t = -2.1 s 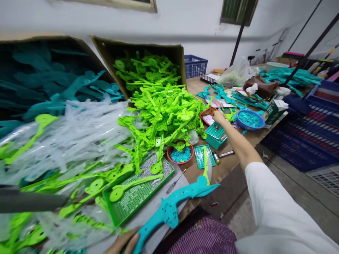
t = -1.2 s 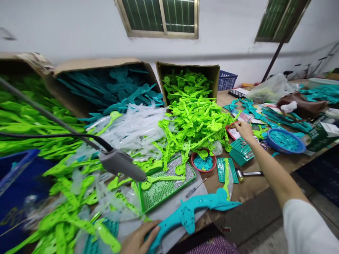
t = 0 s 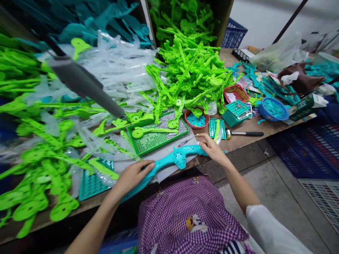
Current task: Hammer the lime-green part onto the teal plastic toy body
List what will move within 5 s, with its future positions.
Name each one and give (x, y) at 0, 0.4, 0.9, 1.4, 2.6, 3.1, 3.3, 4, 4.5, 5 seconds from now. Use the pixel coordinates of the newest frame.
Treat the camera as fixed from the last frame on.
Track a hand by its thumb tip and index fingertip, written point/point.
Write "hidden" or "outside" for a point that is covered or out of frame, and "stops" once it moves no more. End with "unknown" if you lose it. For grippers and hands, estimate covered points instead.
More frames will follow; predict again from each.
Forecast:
teal toy bow with lime-green limbs: (180, 156) (180, 157) (181, 157) (180, 157) (166, 175) (177, 176) (171, 169) (167, 169) (175, 169) (177, 171)
small black-handled mallet: (244, 133) (244, 133) (244, 133) (244, 133) (244, 133) (244, 133) (244, 133) (244, 135) (221, 158) (224, 159)
left hand: (155, 165)/(156, 165) (155, 165)/(156, 165) (156, 165)/(157, 165) (156, 165)/(157, 165) (132, 198)/(129, 193) (140, 197)/(147, 177) (134, 189)/(146, 174) (134, 187)/(150, 176) (145, 195)/(164, 181) (147, 199)/(168, 183)
right hand: (200, 144)/(195, 137) (197, 142)/(196, 142) (197, 144)/(201, 149) (197, 145)/(199, 149) (213, 143)/(209, 141) (226, 147)/(222, 143) (216, 150)/(211, 144) (239, 136)/(239, 135) (224, 159)/(219, 155) (223, 161)/(217, 152)

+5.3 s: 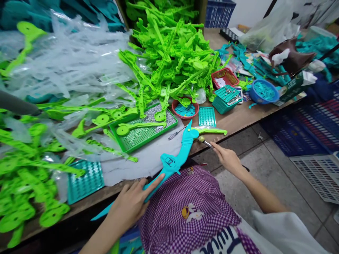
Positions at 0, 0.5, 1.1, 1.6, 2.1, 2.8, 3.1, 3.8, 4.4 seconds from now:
teal toy bow with lime-green limbs: (171, 164) (170, 163) (171, 166) (172, 165) (170, 167) (168, 165) (163, 157) (160, 159) (166, 168)
small black-handled mallet: (217, 149) (220, 139) (220, 144) (217, 148) (224, 143) (230, 140) (243, 143) (224, 136) (218, 150)
left hand: (143, 194)/(161, 176) (143, 192)/(161, 175) (145, 197)/(161, 179) (146, 195)/(163, 178) (143, 199)/(160, 181) (143, 199)/(156, 174) (136, 198)/(147, 166) (131, 202)/(143, 171) (143, 201)/(158, 182)
right hand: (216, 149)/(210, 142) (215, 144)/(209, 136) (219, 146)/(212, 140) (217, 149)/(212, 142) (223, 143)/(218, 137) (230, 138)/(224, 137) (238, 137)/(236, 139) (216, 135)/(214, 135) (213, 150)/(210, 141)

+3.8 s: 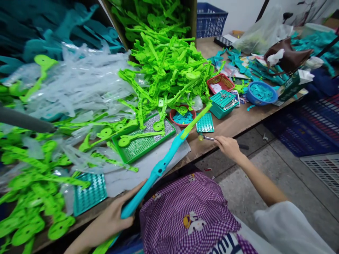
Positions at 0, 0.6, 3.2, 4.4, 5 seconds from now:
teal toy bow with lime-green limbs: (160, 169) (166, 177) (168, 163) (166, 164) (171, 171)
small black-handled mallet: (220, 142) (214, 158) (240, 131) (240, 131) (234, 128)
left hand: (131, 214)/(144, 181) (144, 212)/(159, 192) (146, 203)/(156, 172) (141, 204)/(154, 174) (145, 202)/(160, 183)
right hand: (214, 141)/(213, 141) (212, 156)/(208, 147) (210, 106)/(206, 109) (212, 120)/(208, 117) (231, 128)/(233, 129)

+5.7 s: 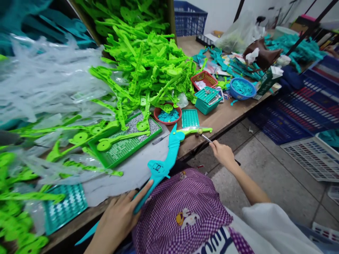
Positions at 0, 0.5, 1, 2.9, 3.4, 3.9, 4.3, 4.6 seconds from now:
teal toy bow with lime-green limbs: (159, 169) (153, 165) (155, 173) (160, 176) (151, 161) (149, 154) (145, 153) (144, 151)
small black-handled mallet: (214, 145) (223, 136) (215, 142) (214, 116) (220, 114) (219, 111) (215, 111) (213, 110)
left hand: (136, 203)/(150, 183) (122, 210)/(136, 177) (131, 206)/(146, 187) (142, 220)/(146, 189) (107, 198)/(123, 178) unknown
right hand: (212, 143)/(213, 146) (224, 135)/(219, 141) (214, 144)/(211, 136) (206, 111)/(209, 117) (211, 110)/(214, 117) (210, 109)/(213, 114) stops

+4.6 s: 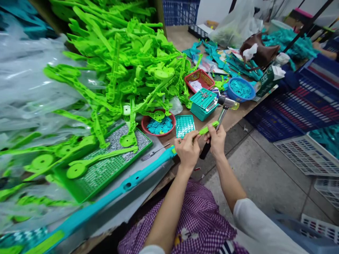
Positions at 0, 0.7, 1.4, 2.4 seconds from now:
small black-handled mallet: (217, 126) (221, 130) (228, 136) (232, 127)
left hand: (199, 134)/(199, 133) (199, 139)/(201, 136) (188, 143)/(187, 142) (198, 136)/(200, 132)
right hand: (210, 123)/(212, 127) (212, 130)/(215, 131) (223, 135)/(222, 132) (208, 128)/(210, 123)

